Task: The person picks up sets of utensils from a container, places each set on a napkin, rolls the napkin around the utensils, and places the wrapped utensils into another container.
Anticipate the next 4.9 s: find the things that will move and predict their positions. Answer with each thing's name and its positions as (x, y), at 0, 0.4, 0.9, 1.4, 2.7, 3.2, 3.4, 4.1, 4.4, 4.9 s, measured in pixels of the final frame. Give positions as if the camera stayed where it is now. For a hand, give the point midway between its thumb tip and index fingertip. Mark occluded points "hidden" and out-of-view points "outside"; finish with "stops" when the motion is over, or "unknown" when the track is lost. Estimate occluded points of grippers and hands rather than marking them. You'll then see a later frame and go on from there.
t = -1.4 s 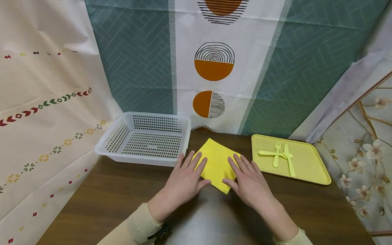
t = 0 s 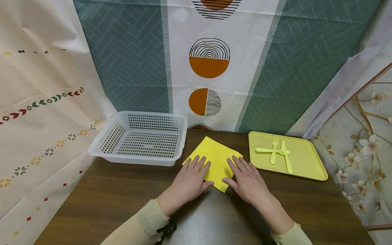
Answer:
yellow napkin: (214, 163) (214, 163) (214, 163) (214, 163) (214, 162) (214, 165) (214, 166) (214, 169) (214, 171) (215, 173)
left hand: (210, 174) (210, 174) (209, 176) (209, 177) (207, 178) (206, 180) (205, 181) (205, 185) (205, 186) (205, 189)

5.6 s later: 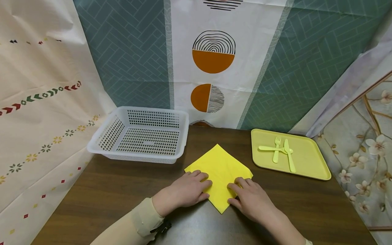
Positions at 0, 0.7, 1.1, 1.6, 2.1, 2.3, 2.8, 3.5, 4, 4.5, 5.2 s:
right hand: (227, 195) (227, 196) (225, 191) (224, 192) (224, 192) (224, 193) (225, 192) (236, 182) (247, 170) (255, 162) (257, 155)

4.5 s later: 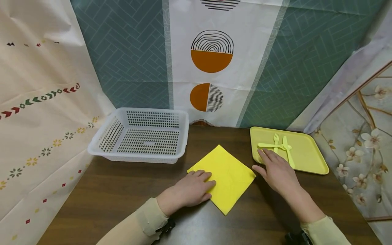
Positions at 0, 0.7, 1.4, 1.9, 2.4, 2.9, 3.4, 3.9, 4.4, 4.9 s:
yellow plastic fork: (276, 146) (276, 146) (276, 146) (276, 146) (276, 146) (276, 146) (276, 146) (277, 142) (273, 142) (267, 142)
right hand: (255, 159) (257, 152) (259, 148) (260, 148) (259, 151) (258, 151) (257, 151) (256, 154) (258, 157) (259, 159)

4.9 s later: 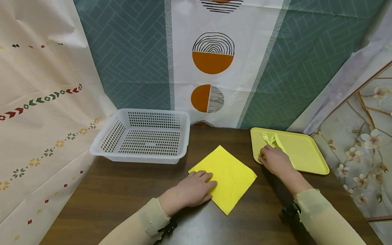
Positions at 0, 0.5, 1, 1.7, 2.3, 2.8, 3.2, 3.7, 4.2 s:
yellow plastic spoon: (269, 145) (261, 145) (261, 145) (261, 145) (261, 143) (260, 142) (254, 140) (246, 142) (240, 144)
right hand: (260, 159) (261, 159) (262, 154) (263, 151) (264, 151) (262, 149) (257, 149) (247, 151) (241, 153)

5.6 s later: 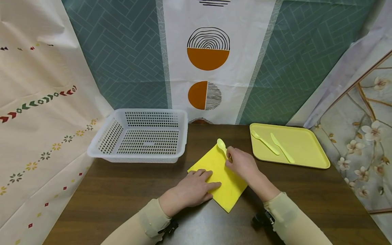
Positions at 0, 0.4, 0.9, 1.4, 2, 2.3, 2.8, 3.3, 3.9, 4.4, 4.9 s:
yellow plastic spoon: (225, 152) (224, 155) (224, 155) (223, 155) (221, 157) (220, 158) (219, 159) stops
right hand: (228, 161) (226, 161) (224, 162) (222, 161) (219, 162) (219, 163) (218, 164) (217, 164) (217, 165) stops

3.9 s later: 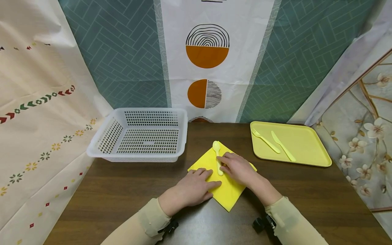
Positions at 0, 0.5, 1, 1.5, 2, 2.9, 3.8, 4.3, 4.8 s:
right hand: (217, 164) (216, 165) (216, 167) (216, 167) (215, 166) (216, 166) (220, 162) (223, 160) (228, 155)

